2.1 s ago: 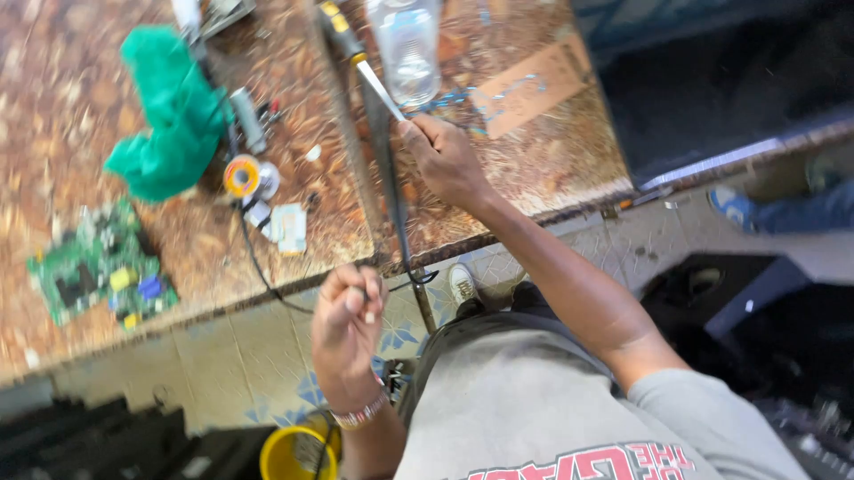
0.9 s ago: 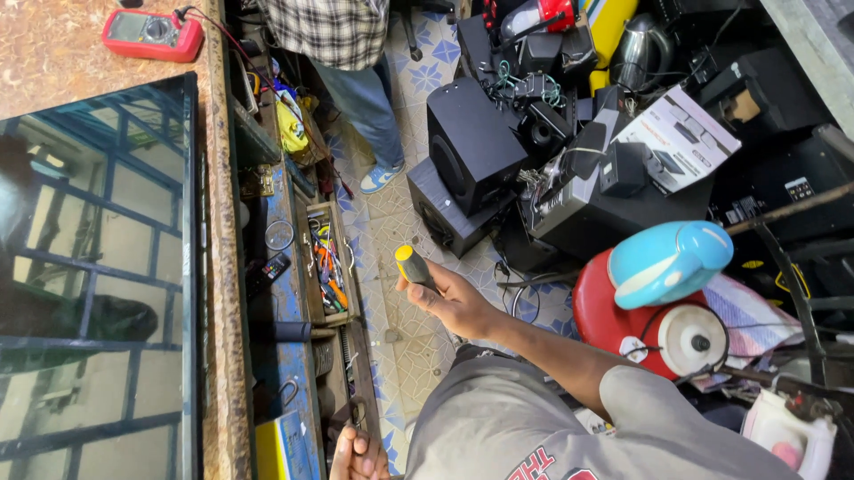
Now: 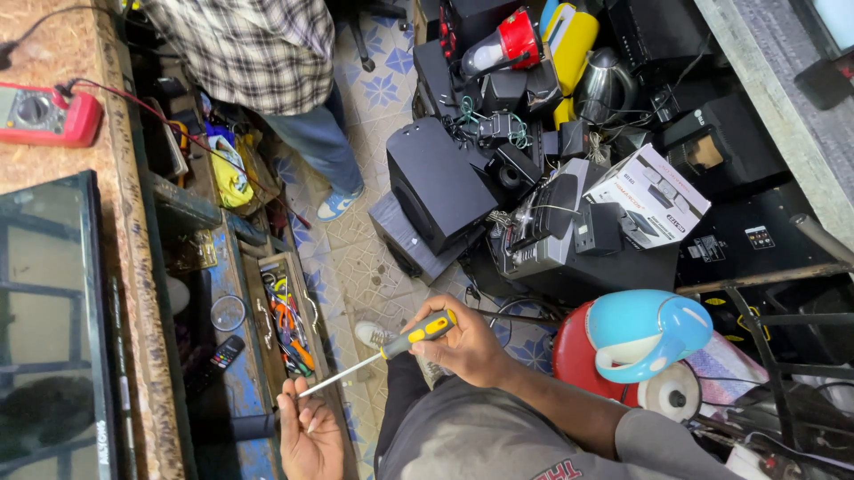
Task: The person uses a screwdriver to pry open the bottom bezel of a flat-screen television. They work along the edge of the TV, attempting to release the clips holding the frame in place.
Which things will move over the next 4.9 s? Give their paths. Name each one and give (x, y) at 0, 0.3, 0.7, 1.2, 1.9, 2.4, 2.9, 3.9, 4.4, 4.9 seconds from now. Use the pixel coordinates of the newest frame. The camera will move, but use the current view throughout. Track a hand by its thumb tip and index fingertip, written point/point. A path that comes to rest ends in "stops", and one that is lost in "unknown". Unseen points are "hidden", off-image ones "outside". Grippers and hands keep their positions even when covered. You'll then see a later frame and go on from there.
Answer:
screwdriver with grey and yellow handle: (388, 351) (330, 311) (299, 294) (281, 257) (217, 166) (213, 150) (200, 143) (203, 156) (197, 154) (209, 169)
left hand: (281, 404)/(291, 383) (250, 363)/(255, 346) (220, 342)/(223, 326) (183, 305)/(194, 289) (134, 180)/(122, 171) (125, 173)/(124, 166) (114, 171)/(110, 168) (128, 167)/(136, 156) (146, 160)/(157, 162) (145, 172)/(153, 162)
right hand: (416, 349)/(418, 324) (359, 311)/(363, 285) (316, 291)/(324, 273) (305, 229)/(308, 228) (247, 163)/(250, 151) (242, 143)/(243, 131) (231, 135)/(230, 125) (228, 125)/(254, 163) (238, 136)/(236, 143) (251, 138)/(250, 180)

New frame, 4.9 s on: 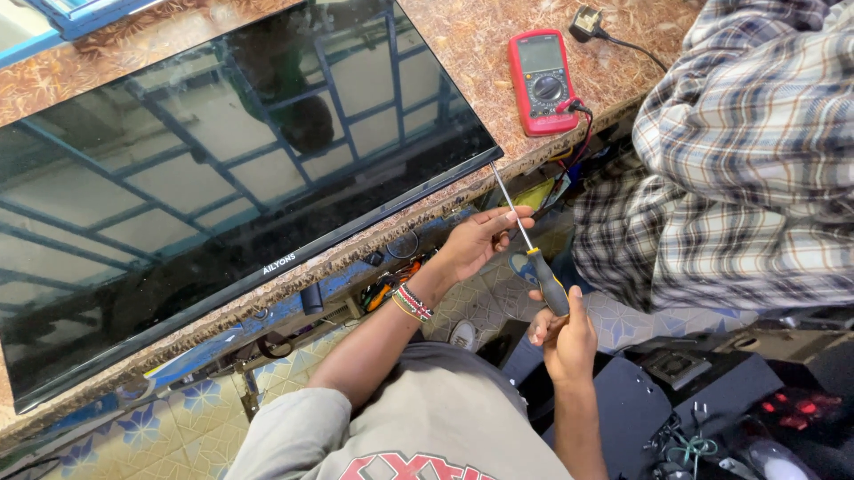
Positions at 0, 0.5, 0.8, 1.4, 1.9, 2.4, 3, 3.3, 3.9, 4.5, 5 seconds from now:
screwdriver with grey and yellow handle: (534, 253) (532, 249) (537, 246) (545, 241) (546, 242) (542, 244) (542, 248) (539, 250) (538, 250) (551, 255) (545, 287)
left hand: (515, 214)/(526, 209) (518, 207)/(519, 209) (503, 179)/(512, 175) (492, 161)/(498, 165) (479, 155)/(479, 178) (478, 155)/(478, 178) (476, 160)/(478, 175) (473, 159)/(472, 184) (473, 160)/(474, 181) (484, 176)/(484, 177) (441, 287)/(454, 264)
right hand: (579, 291)/(534, 291) (550, 302)/(557, 283) (592, 291)/(541, 296) (584, 284)/(571, 283) (564, 287)/(581, 278) (576, 281)/(561, 292) (562, 292)/(574, 284) (587, 285)/(560, 278) (557, 290)/(568, 285) (599, 289)/(572, 300) (606, 310)/(581, 321)

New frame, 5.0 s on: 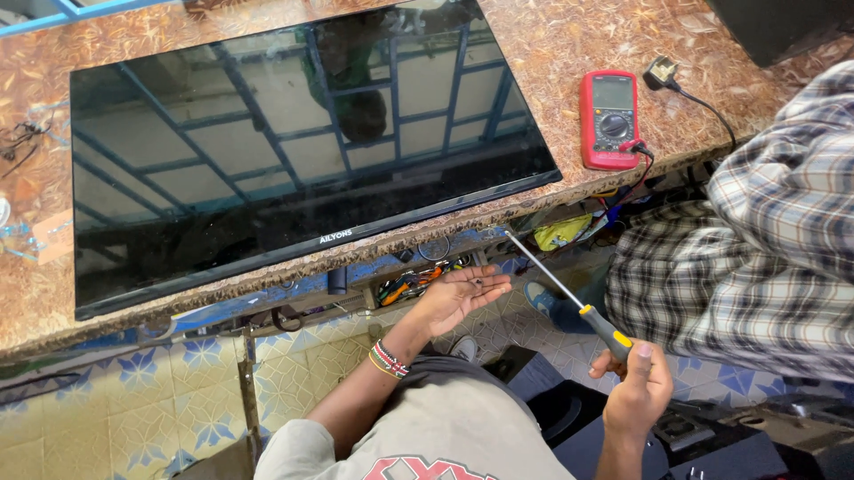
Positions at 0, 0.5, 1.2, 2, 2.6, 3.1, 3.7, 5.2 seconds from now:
screwdriver with grey and yellow handle: (587, 311) (553, 335) (426, 436) (376, 419) (393, 413) (389, 409) (391, 409) (374, 411)
left hand: (480, 291)/(496, 272) (428, 289)/(445, 281) (333, 354)/(357, 348) (302, 326)/(324, 322) (319, 328)/(340, 325) (316, 325)/(338, 319) (316, 324)/(337, 319) (307, 326)/(322, 322)
right hand: (646, 343)/(616, 350) (611, 362)/(587, 366) outside/(438, 478) (420, 454)/(405, 459) (437, 447)/(418, 457) (428, 446)/(416, 451) (433, 445)/(417, 451) (420, 439)/(390, 465)

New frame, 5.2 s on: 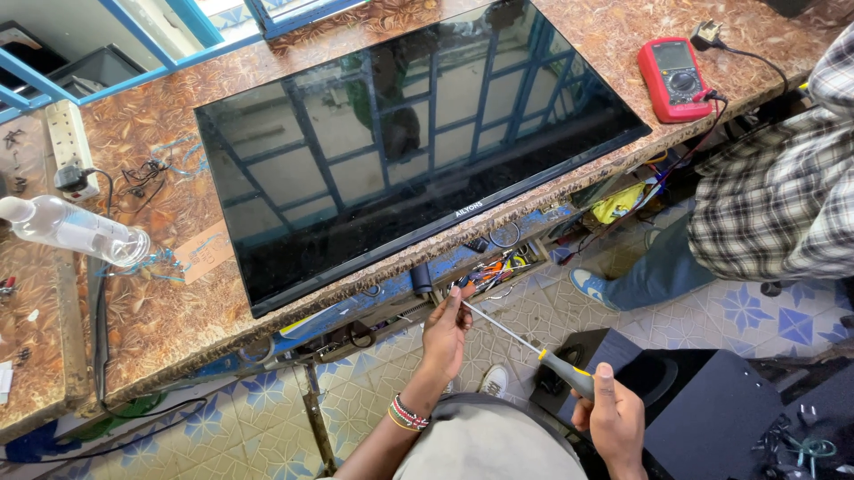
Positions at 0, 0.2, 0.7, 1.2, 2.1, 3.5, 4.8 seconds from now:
left hand: (459, 293)/(468, 289) (457, 294)/(473, 297) (455, 293)/(478, 293) (456, 293)/(479, 298) (456, 296)/(466, 310) stops
right hand: (605, 365)/(572, 402) (605, 365)/(574, 400) (601, 357)/(575, 389) (588, 369)/(569, 393) stops

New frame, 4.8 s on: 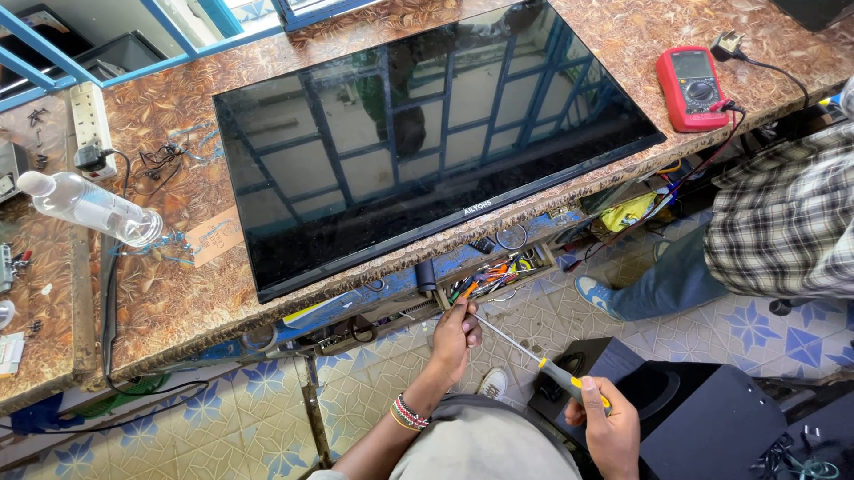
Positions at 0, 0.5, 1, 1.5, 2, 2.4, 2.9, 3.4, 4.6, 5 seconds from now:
screwdriver with grey and yellow handle: (543, 363) (554, 367) (550, 367) (548, 390) (527, 381) (481, 367) (387, 392) (317, 415) (302, 404) (302, 401)
left hand: (464, 298)/(472, 311) (471, 300)/(485, 314) (466, 300)/(485, 314) (480, 310)/(507, 329) (451, 323)/(482, 328) (432, 362)/(453, 363) (273, 354)/(296, 343) (234, 296)/(263, 319) (239, 312)/(237, 292) (229, 313)/(229, 294)
right hand: (588, 379)/(571, 399) (602, 377)/(572, 404) (588, 383)/(572, 393) (559, 410)/(541, 387) (538, 398)/(519, 379) (488, 388)/(473, 363) (383, 414)/(384, 384) (311, 439)/(317, 412) (300, 426)/(306, 402) (299, 424)/(305, 400)

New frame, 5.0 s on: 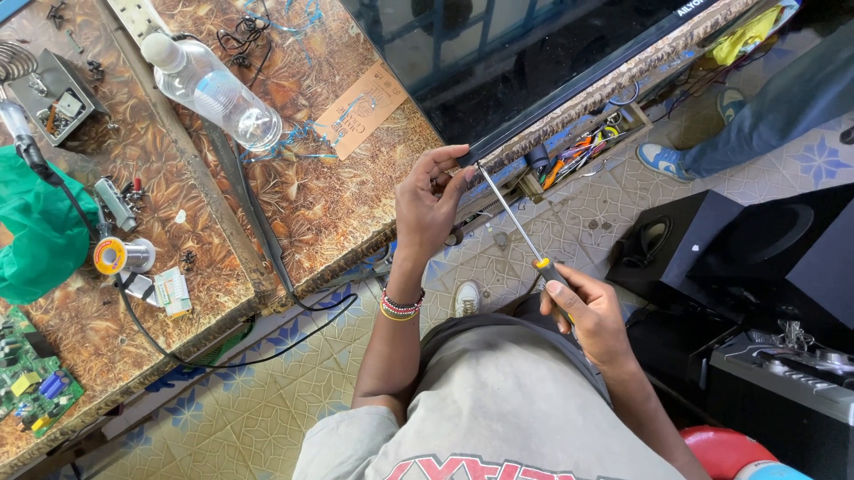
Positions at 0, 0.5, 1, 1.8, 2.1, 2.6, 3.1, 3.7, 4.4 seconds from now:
screwdriver with grey and yellow handle: (543, 264) (545, 264) (548, 264) (545, 261) (548, 256) stops
right hand: (553, 285)/(542, 263) (554, 285)/(543, 263) (555, 290)/(555, 270) (560, 267)/(544, 281) (552, 272)/(546, 270) (565, 254)/(537, 260) (562, 256)/(536, 271) (571, 256)/(555, 272) (568, 253)/(541, 272)

